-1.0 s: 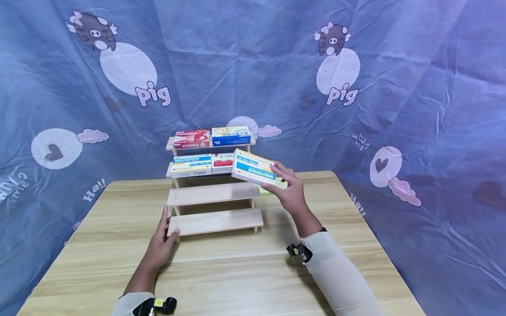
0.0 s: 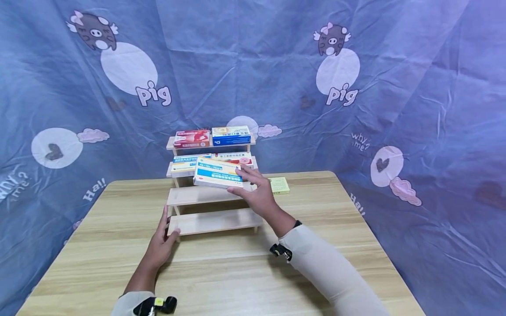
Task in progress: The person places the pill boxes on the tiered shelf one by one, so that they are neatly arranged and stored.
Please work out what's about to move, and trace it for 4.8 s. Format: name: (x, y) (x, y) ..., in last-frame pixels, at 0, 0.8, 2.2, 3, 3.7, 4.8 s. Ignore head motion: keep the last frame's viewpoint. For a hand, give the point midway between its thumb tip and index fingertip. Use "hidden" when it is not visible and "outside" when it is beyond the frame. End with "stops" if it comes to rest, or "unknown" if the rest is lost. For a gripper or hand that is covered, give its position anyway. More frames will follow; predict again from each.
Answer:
white, blue and yellow pill box: (218, 174) (196, 190) (192, 193) stops
right hand: (236, 180) (212, 195) (204, 196) (204, 196) (206, 194) (225, 198)

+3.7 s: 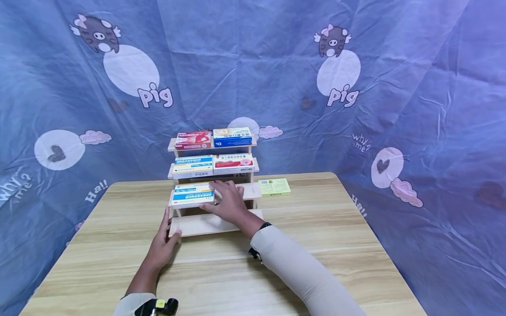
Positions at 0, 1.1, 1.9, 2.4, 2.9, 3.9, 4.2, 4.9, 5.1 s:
right hand: (207, 195) (227, 199) (250, 196) (271, 186) (282, 178) (285, 176) (286, 178) (287, 185) (288, 186)

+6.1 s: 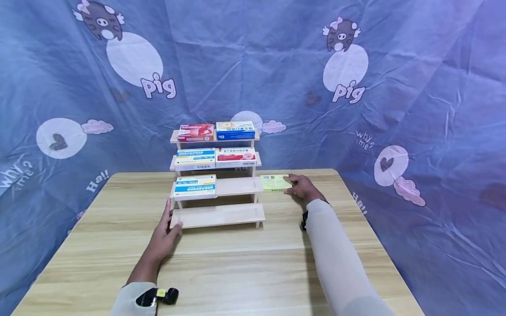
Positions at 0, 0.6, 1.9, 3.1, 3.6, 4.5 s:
light green pill box: (276, 182) (278, 181) (284, 176) (280, 181) (265, 182) (245, 183)
right hand: (289, 185) (291, 184) (299, 179) (297, 185) (283, 187) (263, 186)

